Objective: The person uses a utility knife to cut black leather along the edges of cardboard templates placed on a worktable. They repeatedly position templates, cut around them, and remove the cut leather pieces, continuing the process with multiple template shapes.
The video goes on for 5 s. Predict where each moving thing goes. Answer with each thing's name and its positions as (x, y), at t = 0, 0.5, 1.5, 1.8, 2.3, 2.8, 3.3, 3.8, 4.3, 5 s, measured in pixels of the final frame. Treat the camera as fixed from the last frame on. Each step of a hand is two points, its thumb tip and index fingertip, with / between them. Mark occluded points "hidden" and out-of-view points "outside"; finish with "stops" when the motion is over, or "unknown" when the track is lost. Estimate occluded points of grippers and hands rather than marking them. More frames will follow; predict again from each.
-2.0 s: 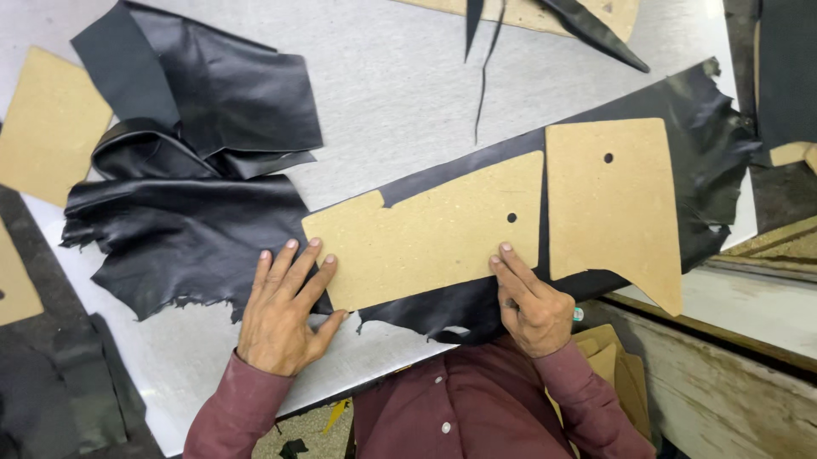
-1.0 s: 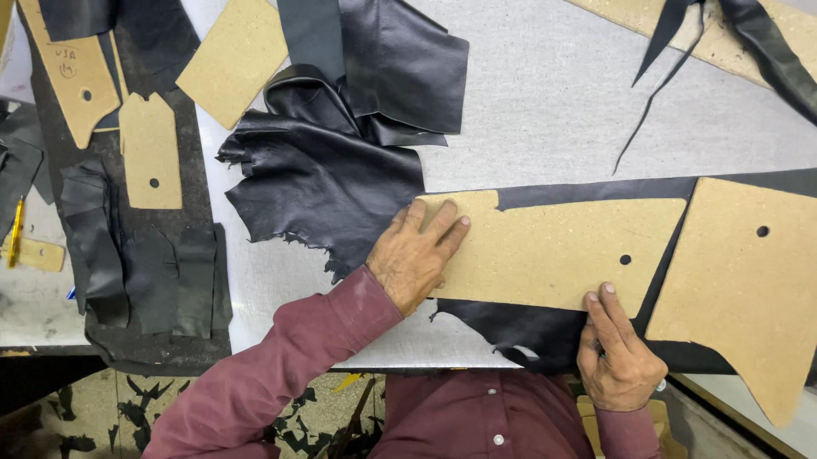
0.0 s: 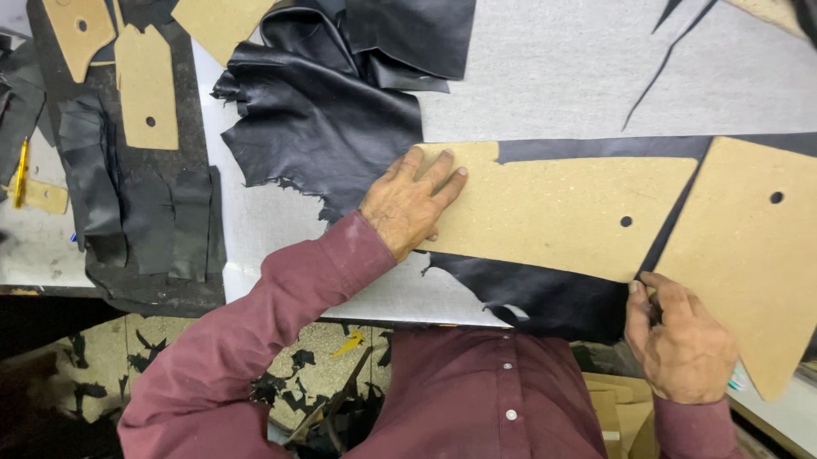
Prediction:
teal utility knife: (735, 380) (743, 306) (586, 139) (604, 88) (586, 68) (579, 79) (713, 32) (632, 173) (810, 198) outside
long notched cardboard template: (555, 212) (525, 204) (542, 213) (539, 213) (549, 220) (547, 219) (544, 213) (533, 218) (517, 223) (518, 214)
left hand: (430, 231)/(463, 169) (464, 236)/(461, 175) (516, 230)/(477, 160) (517, 236)/(479, 166) (520, 250)/(481, 177) (522, 250)/(484, 180) (517, 238)/(481, 170) (503, 243)/(539, 206) (472, 250)/(532, 214) (473, 243)/(530, 209)
right hand: (635, 292)/(654, 279) (720, 300)/(745, 276) (552, 165)/(531, 151) (553, 162)/(519, 151) (548, 161)/(517, 160) (552, 162)/(520, 160) (585, 106)/(559, 98) (535, 192)/(519, 161) (685, 190)/(669, 161) (717, 195)/(713, 170)

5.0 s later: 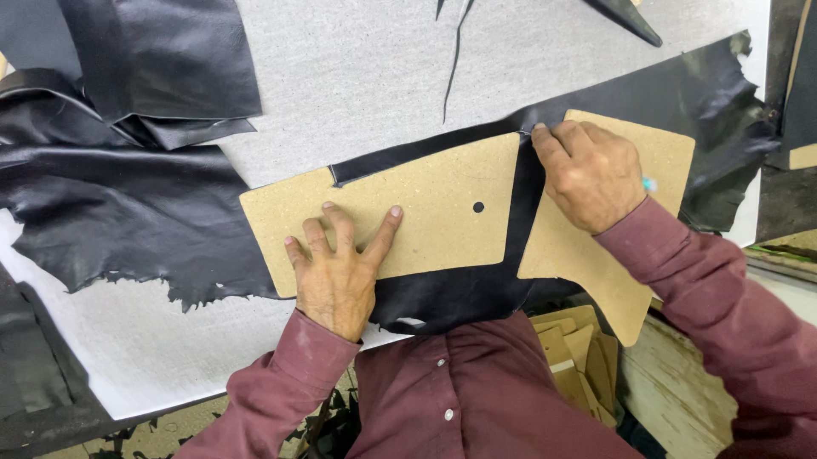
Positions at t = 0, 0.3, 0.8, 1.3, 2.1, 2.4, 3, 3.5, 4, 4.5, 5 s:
teal utility knife: (647, 185) (527, 145) (515, 261) (505, 272) (422, 289) (392, 299) (588, 275) (629, 286) (525, 286) stops
long notched cardboard template: (387, 215) (389, 216) (391, 218) (391, 215) (400, 219) (410, 217) (401, 212) stops
left hand: (354, 257)/(395, 209) (359, 255)/(397, 207) (370, 251)/(406, 206) (357, 249)/(398, 205) (333, 215)/(389, 186) (350, 220)/(405, 186) (297, 234)/(365, 208) (303, 226)/(366, 199) (302, 231)/(371, 192) (311, 222)/(373, 189) (309, 222)/(373, 187)
right hand: (551, 149)/(540, 127) (524, 165)/(531, 149) (508, 274)/(520, 260) (500, 289)/(511, 273) (363, 303)/(335, 284) (321, 314)/(300, 288) (503, 282)/(488, 257) (539, 276)/(528, 253) (504, 264)/(510, 238) stops

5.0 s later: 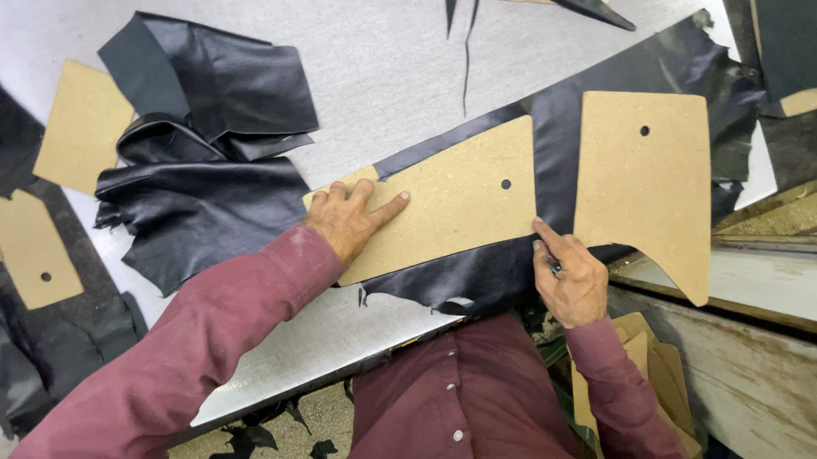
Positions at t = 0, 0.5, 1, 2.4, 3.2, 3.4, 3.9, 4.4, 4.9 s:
teal utility knife: (555, 266) (481, 303) hidden (370, 199) (509, 146) (493, 259) (548, 262) (543, 259) (545, 251)
long notched cardboard template: (431, 200) (422, 203) (443, 200) (422, 206) (422, 206) (422, 206) (437, 207) (243, 145) (216, 137)
ragged black leather offcut: hidden hidden hidden (226, 223) (229, 223) (228, 200) (132, 186) stops
glossy black leather panel: hidden hidden hidden hidden hidden hidden hidden (426, 202) (442, 197)
left hand: (353, 236)/(407, 199) (377, 173)/(415, 158) (430, 193)/(450, 176) (301, 158)/(283, 132) (284, 159)/(281, 152) (261, 138)/(257, 125) (382, 243)/(342, 157) (197, 202)/(140, 177) (372, 208)/(350, 191)
right hand: (539, 248)/(542, 222) (481, 308)/(489, 279) (335, 228)/(335, 215) (382, 205)/(372, 196) (436, 179)/(414, 164) (472, 247)/(481, 219) (525, 249)/(554, 215) (519, 246)/(542, 213) (522, 240)/(546, 207)

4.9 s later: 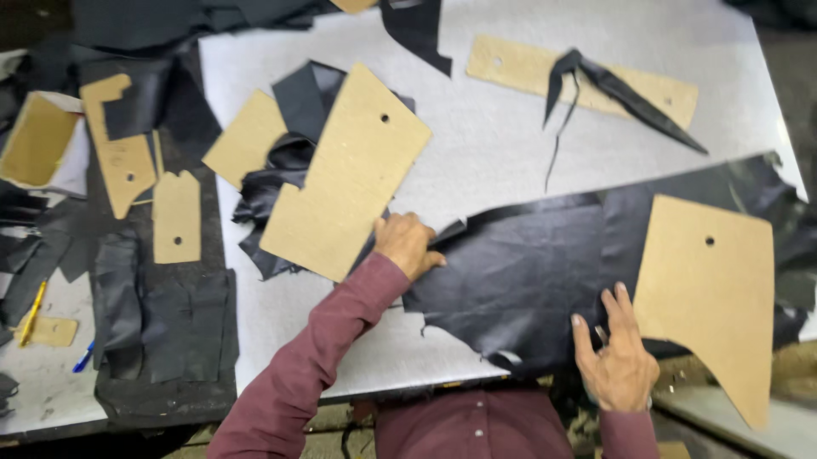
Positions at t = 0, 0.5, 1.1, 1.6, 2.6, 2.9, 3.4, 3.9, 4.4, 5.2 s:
teal utility knife: (600, 337) hidden hidden (518, 291) (493, 264) (584, 246) (598, 271) (537, 204) (554, 253) (484, 161)
glossy black leather panel: (511, 261) (347, 263) (410, 332) (444, 285) (351, 283) (351, 283) hidden hidden hidden hidden
black leather panel with matte back: (313, 96) (313, 96) (313, 96) (316, 98) (311, 103) (492, 243) (453, 284) (457, 277) (443, 290) (371, 210)
left hand: (442, 258)/(426, 239) (315, 258)/(313, 234) (354, 332)/(355, 314) (308, 126)/(289, 128) (413, 122)/(437, 91) (418, 195)/(413, 161) (391, 345)/(395, 298) (390, 349)/(392, 299) (409, 315)/(395, 240) (322, 166)/(339, 139)
right hand: (578, 320)/(607, 295) (573, 280)/(587, 266) (505, 297)/(513, 288) (496, 276)/(511, 247) (459, 251)/(502, 200) (552, 218)/(567, 218) (573, 253)/(596, 239) (506, 235)/(537, 195) (526, 263)/(492, 233) (460, 162)/(474, 164)

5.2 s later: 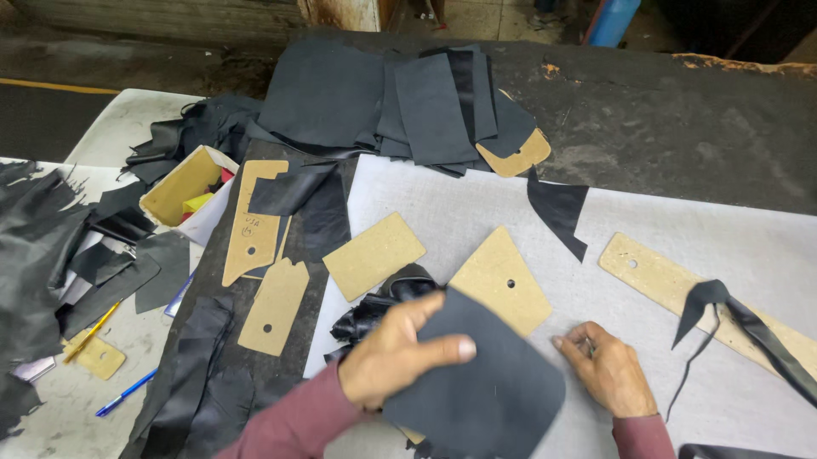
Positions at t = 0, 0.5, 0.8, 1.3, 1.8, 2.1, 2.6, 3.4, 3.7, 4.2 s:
teal utility knife: (588, 347) (594, 374) (599, 379) (607, 434) outside outside outside hidden hidden outside
long notched cardboard template: (495, 291) (495, 291) (495, 291) (495, 291) (461, 343) (356, 312) outside outside outside hidden
large black leather hide: (740, 453) (740, 453) (740, 453) (740, 453) (740, 453) (740, 453) (740, 453) (740, 453) (740, 453) outside
black leather panel with matte back: (479, 380) (450, 70) (431, 107) stops
left hand: (468, 344)/(480, 310) (431, 75)/(423, 44) (415, 115)/(390, 95) (434, 331)/(416, 283) (437, 357)/(407, 308) (323, 345)/(325, 334) outside outside outside outside
right hand: (562, 338)/(573, 342) (563, 361)/(574, 373) (566, 363)/(579, 375) (567, 412)/(587, 385) outside outside outside outside outside outside

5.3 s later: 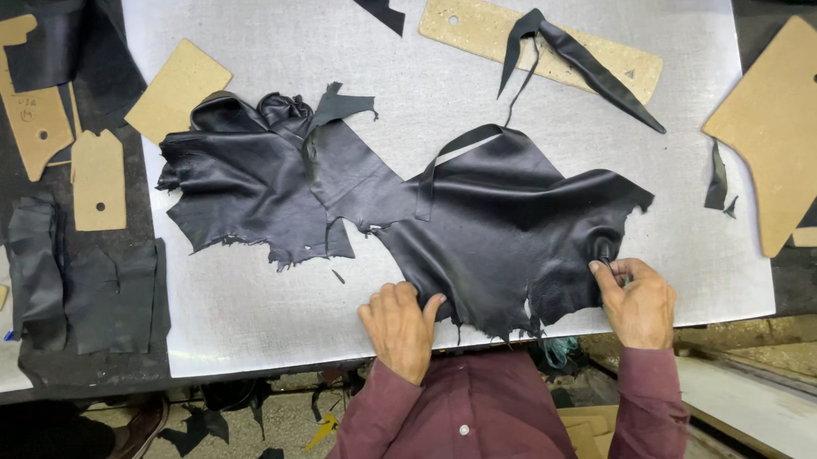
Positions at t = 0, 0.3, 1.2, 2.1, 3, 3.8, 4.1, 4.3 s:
teal utility knife: (622, 279) (677, 348) (586, 394) (622, 193) (665, 332) hidden hidden hidden
wide cardboard template with pointed tail: (772, 121) (772, 121) (772, 121) (772, 121) (772, 121) (790, 119) (753, 129) (755, 122)
large black leather hide: (504, 236) (525, 248) (496, 248) (495, 240) (481, 239) (476, 228) (497, 234) (497, 236)
left hand: (440, 298)/(413, 293) (426, 322)/(414, 326) (392, 256)/(383, 231) (510, 281)/(475, 204) (547, 264)/(548, 191) (594, 249)/(569, 177) (453, 245)/(402, 199) (468, 272)/(410, 225)
right hand: (594, 265)/(612, 267) (668, 309)/(675, 322) (580, 330)/(595, 352) (603, 184)/(624, 155) (639, 309)/(661, 296) (735, 178)/(793, 194) (747, 156)/(769, 165) (751, 135)/(729, 145)

